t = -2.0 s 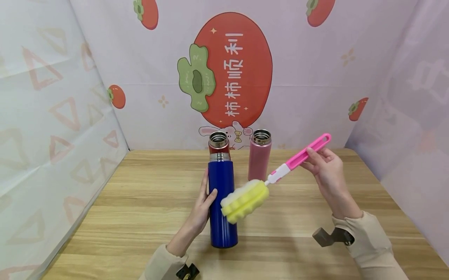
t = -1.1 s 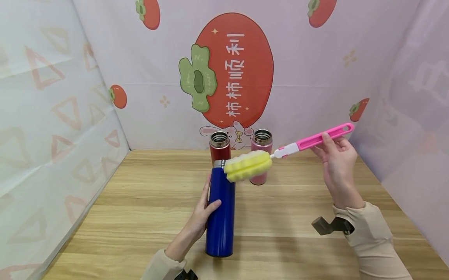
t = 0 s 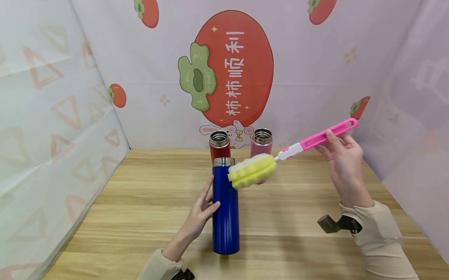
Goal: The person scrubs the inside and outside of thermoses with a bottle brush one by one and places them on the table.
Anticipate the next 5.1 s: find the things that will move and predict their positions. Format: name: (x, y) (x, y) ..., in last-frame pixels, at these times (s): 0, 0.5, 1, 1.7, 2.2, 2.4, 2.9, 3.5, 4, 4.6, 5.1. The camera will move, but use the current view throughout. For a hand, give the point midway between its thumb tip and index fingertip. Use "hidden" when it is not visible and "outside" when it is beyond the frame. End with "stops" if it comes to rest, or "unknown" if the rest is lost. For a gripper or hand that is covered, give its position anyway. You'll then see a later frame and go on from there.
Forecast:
pink-handled yellow sponge bottle brush: (290, 152) (281, 169) (274, 189) (268, 205) (273, 188) (276, 178) (284, 158) (292, 152) (297, 151) (293, 152) (281, 170)
right hand: (330, 130) (316, 141) (302, 154) (291, 163) (301, 154) (309, 146) (323, 135) (333, 135) (339, 134) (335, 131) (318, 143)

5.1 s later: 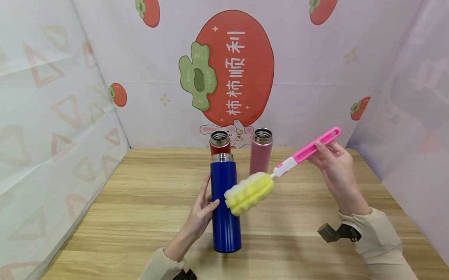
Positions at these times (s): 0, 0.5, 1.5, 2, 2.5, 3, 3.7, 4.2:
pink-handled yellow sponge bottle brush: (281, 170) (275, 193) (278, 167) (282, 156) (283, 154) (286, 152) (283, 158) (278, 173)
left hand: (214, 187) (211, 184) (214, 190) (216, 193) (224, 193) (217, 194) (215, 190) (213, 186)
right hand: (319, 142) (303, 156) (313, 140) (320, 133) (322, 132) (326, 131) (321, 135) (314, 144)

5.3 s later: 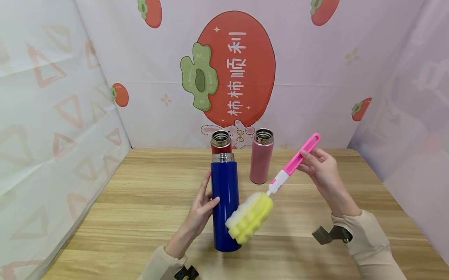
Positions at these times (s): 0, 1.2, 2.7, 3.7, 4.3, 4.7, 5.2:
blue thermos: (225, 203) (208, 189) (193, 175) (189, 173) stops
pink-handled yellow sponge bottle brush: (274, 187) (288, 176) (269, 188) (269, 191) (274, 187) (262, 192) (255, 199)
left hand: (214, 184) (191, 174) (171, 164) (169, 165) (166, 167) (167, 165) (169, 165)
right hand: (303, 151) (324, 149) (301, 164) (301, 167) (307, 166) (293, 169) (287, 172)

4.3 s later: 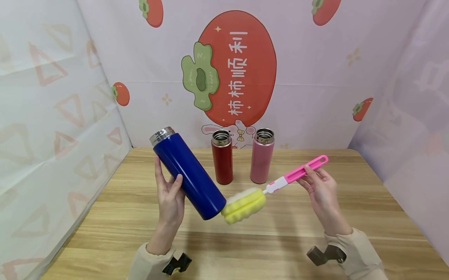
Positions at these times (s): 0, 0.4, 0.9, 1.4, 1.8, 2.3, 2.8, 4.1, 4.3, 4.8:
blue thermos: (188, 174) (190, 174) (190, 172) (188, 175) (186, 177) (180, 174) (176, 171) (167, 170) stops
pink-handled yellow sponge bottle brush: (274, 187) (262, 192) (255, 198) (267, 193) (275, 189) (289, 187) (308, 189) (322, 196) stops
left hand: (166, 166) (168, 165) (170, 164) (167, 167) (165, 170) (165, 171) (169, 169) (161, 166) (160, 167) (158, 170)
right hand: (307, 166) (294, 169) (288, 172) (301, 169) (309, 168) (324, 168) (345, 173) (360, 180) stops

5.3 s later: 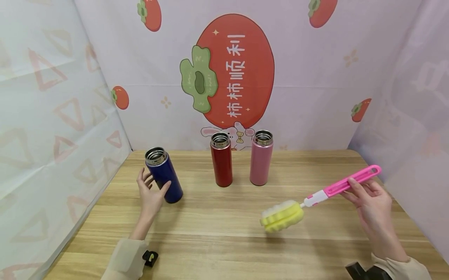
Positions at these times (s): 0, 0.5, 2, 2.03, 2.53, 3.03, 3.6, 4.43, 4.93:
pink-handled yellow sponge bottle brush: (319, 197) (317, 196) (313, 197) (313, 197) (312, 197) (312, 195) (315, 177) (319, 145) (309, 143)
red thermos: (222, 159) (222, 159) (222, 159) (222, 159) (222, 159) (223, 163) (228, 177) (233, 195) (236, 201)
left hand: (154, 176) (154, 186) (216, 157) (216, 157) (220, 154) (223, 157) (228, 172) (233, 191) (236, 197)
right hand: (357, 181) (352, 179) (348, 180) (348, 180) (347, 180) (348, 178) (355, 160) (368, 126) (354, 122)

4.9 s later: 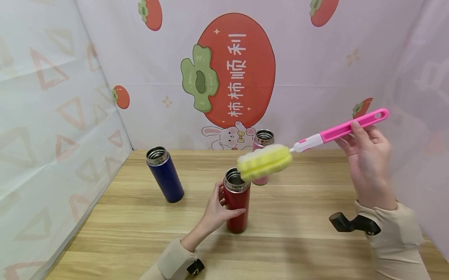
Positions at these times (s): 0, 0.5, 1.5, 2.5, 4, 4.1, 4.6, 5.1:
pink-handled yellow sponge bottle brush: (311, 142) (299, 144) (247, 123) (235, 148) (237, 184) (239, 184) (248, 188) (251, 188)
left hand: (237, 196) (238, 197) (238, 199) (238, 199) (238, 199) (238, 199) (235, 202) (232, 206)
right hand: (356, 121) (341, 120) (249, 89) (229, 118) (234, 168) (237, 167) (263, 170) (276, 177)

